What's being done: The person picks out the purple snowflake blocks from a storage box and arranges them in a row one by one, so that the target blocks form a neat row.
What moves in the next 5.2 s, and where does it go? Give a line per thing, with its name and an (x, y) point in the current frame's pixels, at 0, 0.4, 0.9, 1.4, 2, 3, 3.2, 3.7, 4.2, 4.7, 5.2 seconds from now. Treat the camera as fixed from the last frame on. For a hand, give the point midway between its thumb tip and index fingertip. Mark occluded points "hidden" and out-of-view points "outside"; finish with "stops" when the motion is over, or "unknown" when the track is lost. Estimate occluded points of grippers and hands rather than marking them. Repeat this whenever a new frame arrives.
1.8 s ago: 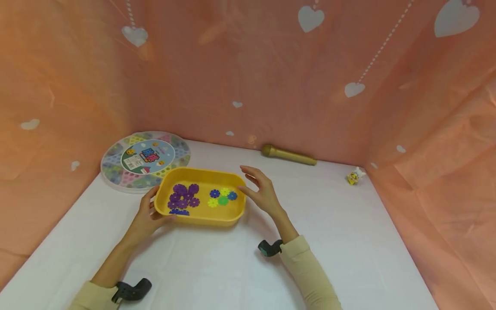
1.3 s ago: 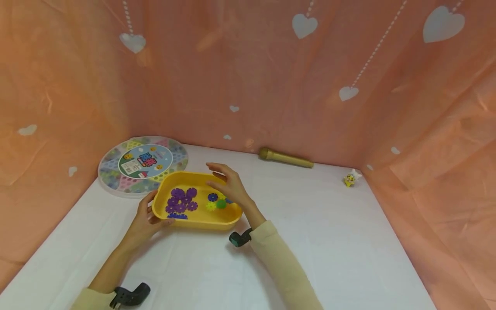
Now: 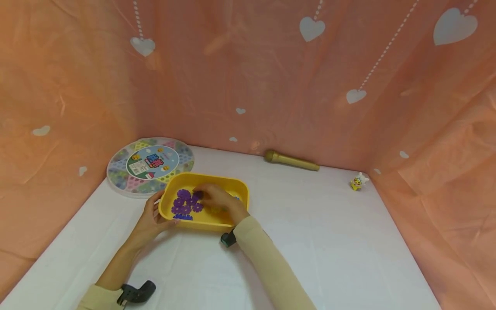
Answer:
purple snowflake block: (198, 195) (199, 198) (198, 202) (208, 194) (262, 198) (258, 209) stops
right hand: (193, 196) (194, 199) (191, 202) (203, 195) (256, 199) (253, 208) (253, 197) (219, 180) (195, 180) (192, 194) (192, 206)

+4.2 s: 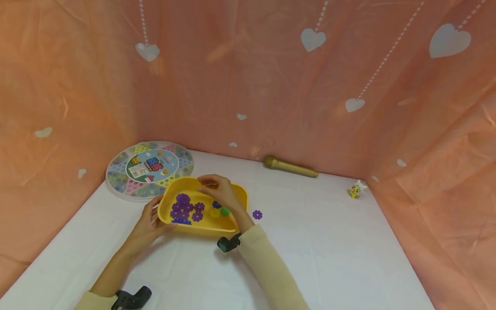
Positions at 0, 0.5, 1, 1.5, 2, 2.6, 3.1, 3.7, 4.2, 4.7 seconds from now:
purple snowflake block: (198, 216) (198, 216) (198, 216) (195, 218) (194, 217) (227, 195) (275, 205) (268, 216) stops
right hand: (196, 184) (192, 198) (192, 210) (189, 215) (189, 217) (224, 196) (271, 206) (265, 217) (263, 208) (209, 189)

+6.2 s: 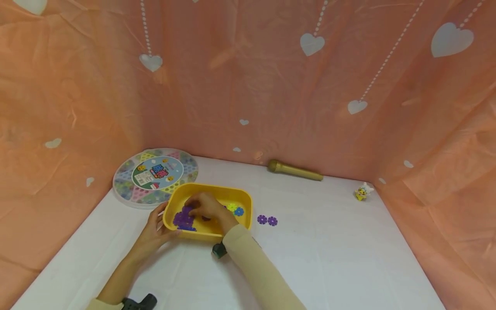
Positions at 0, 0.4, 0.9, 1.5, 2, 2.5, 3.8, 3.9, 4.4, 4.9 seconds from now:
purple snowflake block: (188, 210) (188, 205) (204, 193) (274, 205) (284, 221) stops
right hand: (183, 209) (182, 206) (198, 195) (270, 206) (279, 222) (278, 223) (181, 203) (180, 205) (180, 214) (180, 219)

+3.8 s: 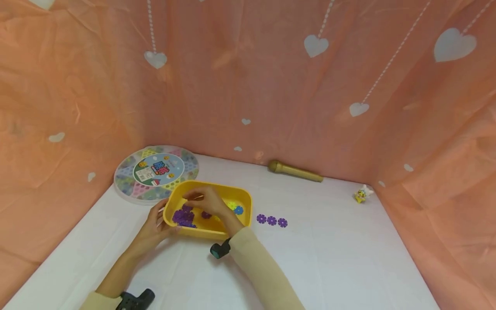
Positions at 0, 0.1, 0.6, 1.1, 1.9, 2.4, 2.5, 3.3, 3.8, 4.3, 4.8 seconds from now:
purple snowflake block: hidden hidden (187, 213) (186, 215) (188, 215) (189, 215) (189, 212) (267, 201) (298, 216) (295, 222) (293, 223)
right hand: (181, 200) (181, 203) (181, 212) (180, 216) (182, 217) (182, 217) (182, 214) (261, 202) (293, 218) (289, 224) (287, 220)

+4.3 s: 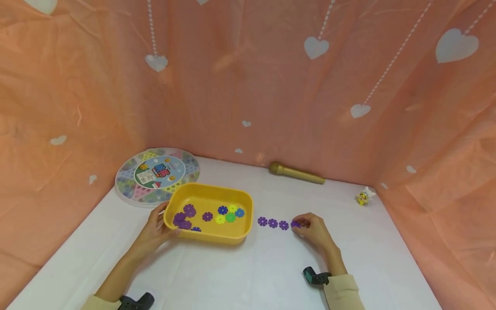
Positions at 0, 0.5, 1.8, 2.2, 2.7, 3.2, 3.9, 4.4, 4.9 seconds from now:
purple snowflake block: (185, 225) (185, 225) (185, 225) (185, 225) (185, 225) (188, 222) (189, 221) (191, 214) (232, 199)
right hand: (290, 226) (289, 223) (195, 197) (187, 199) (181, 214) (181, 221) (184, 222) (184, 218) (225, 201)

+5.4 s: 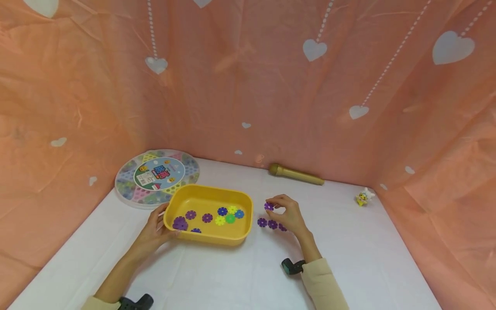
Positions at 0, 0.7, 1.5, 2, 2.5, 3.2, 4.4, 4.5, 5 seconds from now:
purple snowflake block: (270, 206) (307, 220) (305, 228) stops
right hand: (264, 207) (302, 221) (300, 227) (264, 196) (207, 198) (176, 212) (173, 225) stops

